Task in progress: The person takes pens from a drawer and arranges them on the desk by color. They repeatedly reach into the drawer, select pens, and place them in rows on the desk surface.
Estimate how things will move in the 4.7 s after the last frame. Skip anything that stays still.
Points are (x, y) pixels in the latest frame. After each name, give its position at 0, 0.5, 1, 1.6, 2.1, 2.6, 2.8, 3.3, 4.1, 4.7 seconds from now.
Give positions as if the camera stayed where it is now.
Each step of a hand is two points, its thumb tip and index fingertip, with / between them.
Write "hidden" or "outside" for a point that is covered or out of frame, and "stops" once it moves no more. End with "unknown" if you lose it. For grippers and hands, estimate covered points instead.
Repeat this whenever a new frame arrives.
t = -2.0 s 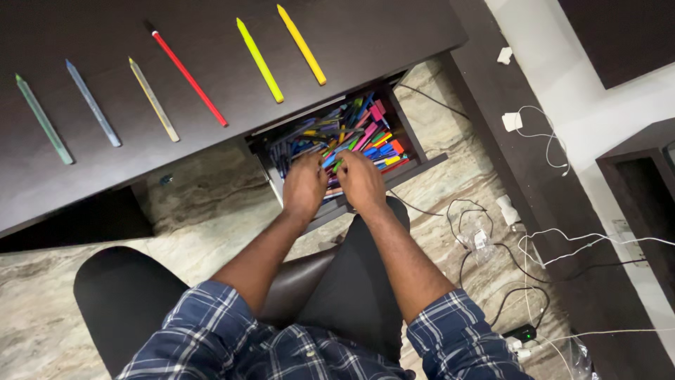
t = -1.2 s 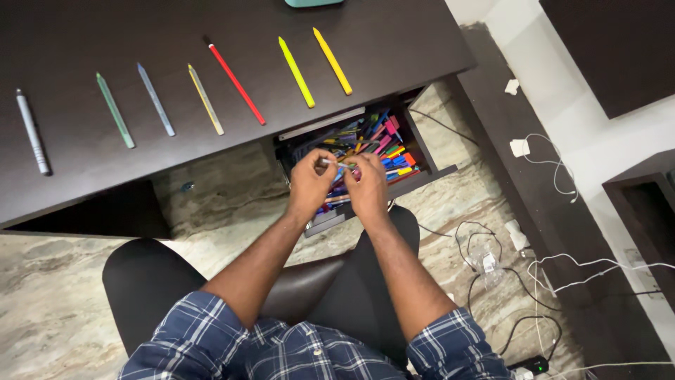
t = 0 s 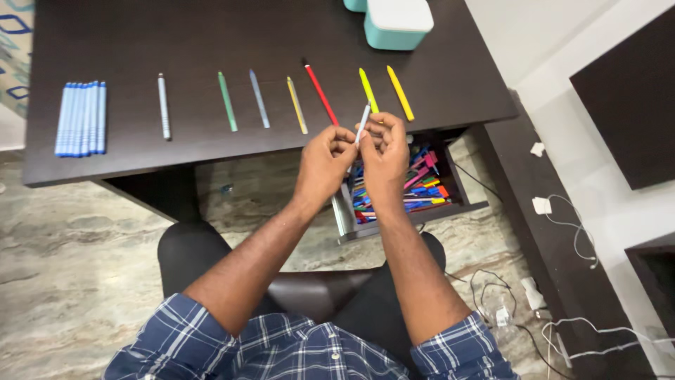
grey-white pen with black tip: (362, 125) (266, 92) (172, 92) (160, 104) (159, 105) (169, 107) stops
left hand: (357, 145)/(354, 144) (263, 103)/(259, 101) (170, 102)/(160, 94) (162, 112)/(145, 105) (160, 114)/(144, 105) (195, 103)/(181, 94) (251, 109)/(241, 98) (368, 153)/(364, 149) (378, 194)/(378, 184) (387, 206)/(383, 190)
right hand: (363, 132)/(373, 116) (273, 104)/(267, 87) (180, 114)/(169, 91) (168, 113)/(157, 104) (169, 116)/(159, 103) (208, 111)/(201, 92) (266, 111)/(261, 101) (389, 148)/(385, 140) (407, 189)/(405, 184) (404, 192)/(403, 187)

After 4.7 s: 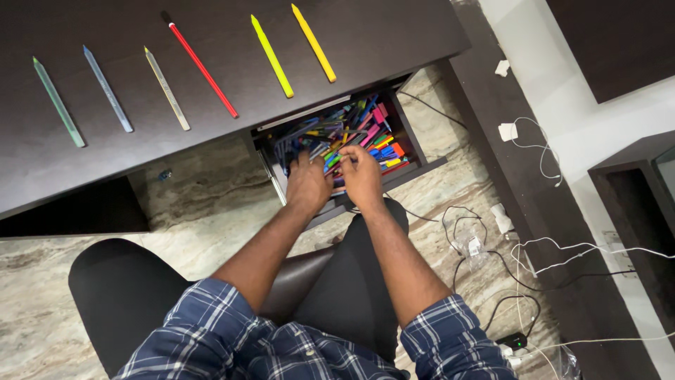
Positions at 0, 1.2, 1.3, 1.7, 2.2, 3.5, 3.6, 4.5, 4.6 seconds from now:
translucent blue pen: hidden hidden hidden (341, 142) (334, 114) (123, 70) (116, 73) (105, 73) (108, 73)
left hand: (328, 176)/(321, 159) (320, 177)/(319, 167) (321, 171)/(321, 164) (330, 161)/(329, 154) (327, 143)/(335, 138) (86, 131)/(72, 109) (81, 132)/(56, 105) (99, 137)/(77, 99) (105, 135)/(82, 98)
right hand: (343, 157)/(342, 152) (353, 154)/(348, 148) (354, 150)/(351, 145) (350, 151)/(348, 143) (333, 129)/(333, 126) (110, 85)/(115, 74) (103, 85)/(106, 73) (97, 84)/(94, 71) (97, 83)/(92, 70)

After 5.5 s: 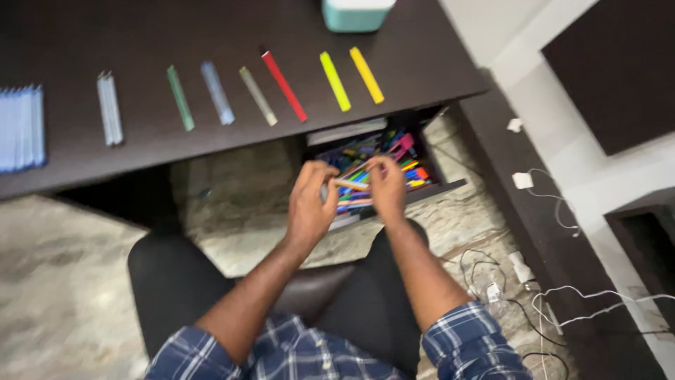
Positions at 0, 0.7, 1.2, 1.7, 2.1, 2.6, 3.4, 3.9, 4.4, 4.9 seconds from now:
light blue pen with blue tip: hidden hidden hidden hidden hidden (354, 191) (336, 131) (171, 74) (31, 94) (13, 112)
orange pen: (351, 185) (351, 185) (352, 193) (350, 199) (349, 197) (345, 194) stops
left hand: (332, 182)/(333, 172) (339, 190)/(341, 183) (338, 197)/(342, 188) (342, 199)/(343, 190) (343, 198)/(343, 189) (344, 195)/(345, 190) (331, 157)/(328, 154) (175, 109)/(163, 113) (42, 121)/(23, 132) (21, 130)/outside
right hand: (371, 163)/(368, 162) (370, 178)/(368, 173) (367, 198)/(364, 189) (360, 204)/(363, 196) (356, 206)/(362, 199) (354, 194)/(356, 194) (336, 146)/(334, 146) (236, 130)/(237, 132) (113, 139)/(124, 145) (54, 145)/(68, 146)

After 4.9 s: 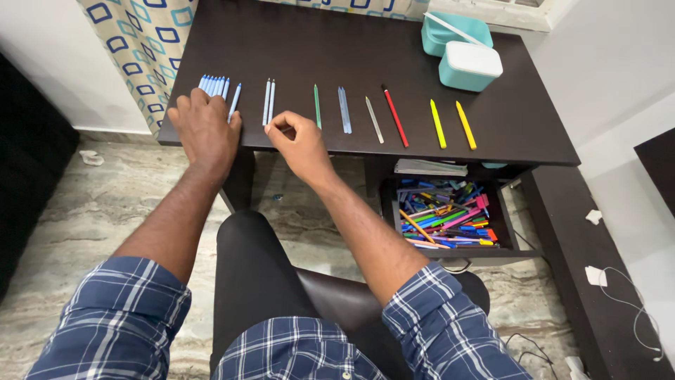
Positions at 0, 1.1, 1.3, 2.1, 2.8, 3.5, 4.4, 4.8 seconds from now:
orange pen: (417, 227) (417, 227) (417, 227) (417, 227) (417, 227) (440, 227) (479, 200) (497, 178)
left hand: (237, 115)/(222, 113) (252, 110)/(240, 109) (313, 125)/(302, 125) (411, 206)/(405, 203) (427, 209)/(426, 202) (435, 219)/(438, 219) (478, 198)/(477, 196) (499, 178)/(498, 178)
right hand: (266, 126)/(269, 130) (290, 132)/(291, 133) (326, 137)/(327, 142) (427, 196)/(423, 198) (441, 211)/(440, 214) (448, 216)/(446, 215) (487, 205)/(484, 202) (504, 177)/(502, 175)

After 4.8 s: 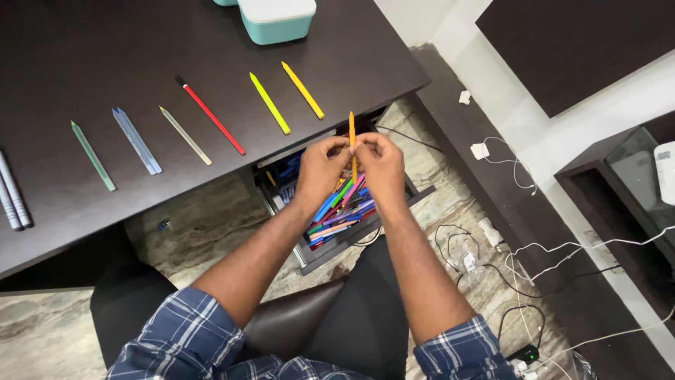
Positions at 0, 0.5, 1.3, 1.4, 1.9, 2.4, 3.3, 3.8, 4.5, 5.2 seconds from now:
orange pen: (352, 147) (338, 99) (320, 79) (320, 79) (323, 85) (326, 86) (321, 78) stops
pale pink pen with red tip: hidden hidden hidden hidden hidden hidden hidden (329, 193) (337, 163) (177, 91)
left hand: (354, 148)/(355, 145) (338, 151)/(341, 142) (325, 177)/(326, 175) (326, 177)/(326, 175) (314, 183)/(313, 180) (310, 190)/(309, 186) (312, 208)/(314, 206) (314, 206)/(317, 204) (330, 190)/(329, 177) (180, 131)/(175, 116)
right hand: (358, 144)/(355, 142) (342, 103)/(345, 99) (318, 81)/(326, 76) (319, 81)/(326, 77) (347, 97)/(355, 95) (337, 106)/(349, 106) (344, 187)/(346, 183) (342, 188)/(345, 184) (341, 179)/(339, 181) (190, 115)/(192, 117)

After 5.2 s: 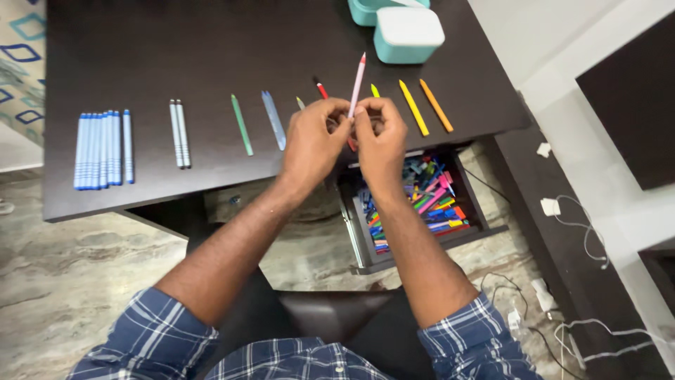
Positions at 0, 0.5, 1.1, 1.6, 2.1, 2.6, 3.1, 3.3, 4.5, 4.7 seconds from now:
pale pink pen with red tip: (356, 88) (243, 38) (188, 36) (188, 50) (191, 55) (197, 42) (197, 42) (197, 42) hidden hidden
bright green pen: (454, 188) (454, 188) (454, 188) (454, 188) (454, 188) (454, 188) (454, 188) (454, 188) (434, 207) (431, 212)
left hand: (351, 118)/(349, 106) (246, 59)/(247, 57) (196, 49)/(185, 43) (195, 57)/(183, 60) (191, 57)/(184, 58) (195, 31)/(192, 37) (335, 67)/(330, 66) (380, 96)/(373, 96) (417, 219)/(415, 212) (413, 215)/(416, 208)
right hand: (358, 107)/(357, 109) (253, 57)/(247, 51) (199, 52)/(193, 51) (197, 59)/(196, 59) (199, 61)/(199, 62) (213, 56)/(215, 45) (340, 76)/(335, 71) (387, 98)/(381, 95) (433, 209)/(434, 210) (431, 210)/(434, 213)

